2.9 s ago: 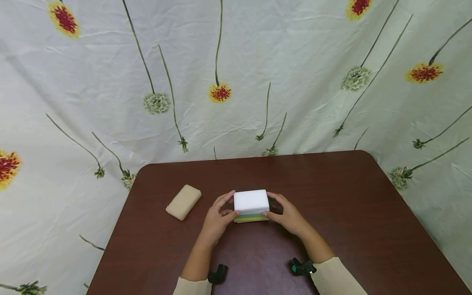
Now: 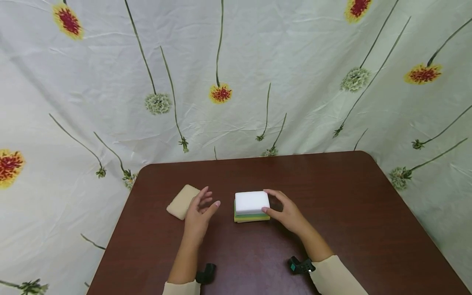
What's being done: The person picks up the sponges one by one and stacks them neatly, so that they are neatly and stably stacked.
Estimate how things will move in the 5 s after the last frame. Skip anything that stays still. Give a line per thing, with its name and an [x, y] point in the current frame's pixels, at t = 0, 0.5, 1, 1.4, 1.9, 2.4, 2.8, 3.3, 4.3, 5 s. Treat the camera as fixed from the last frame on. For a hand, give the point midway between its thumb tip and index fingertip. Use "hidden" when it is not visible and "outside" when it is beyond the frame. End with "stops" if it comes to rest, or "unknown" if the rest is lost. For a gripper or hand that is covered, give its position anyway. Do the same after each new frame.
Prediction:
left hand: [205, 193] [187, 195] [174, 197] [167, 201] [164, 209] [167, 210] [167, 210] [168, 209] [166, 210] [168, 206]

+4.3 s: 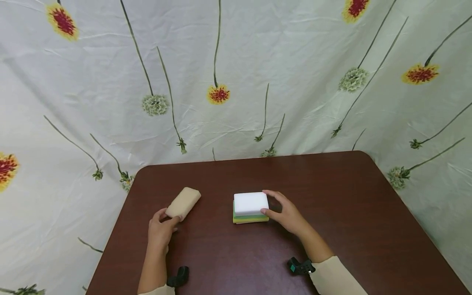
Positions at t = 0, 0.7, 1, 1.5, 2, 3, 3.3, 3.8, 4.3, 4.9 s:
beige sponge: [183, 203] [186, 200] [188, 198] [195, 195] [205, 195] [233, 196] [242, 198] [249, 199] stops
left hand: [164, 212] [167, 207] [167, 205] [173, 201] [181, 201] [207, 199] [217, 200] [224, 199] stops

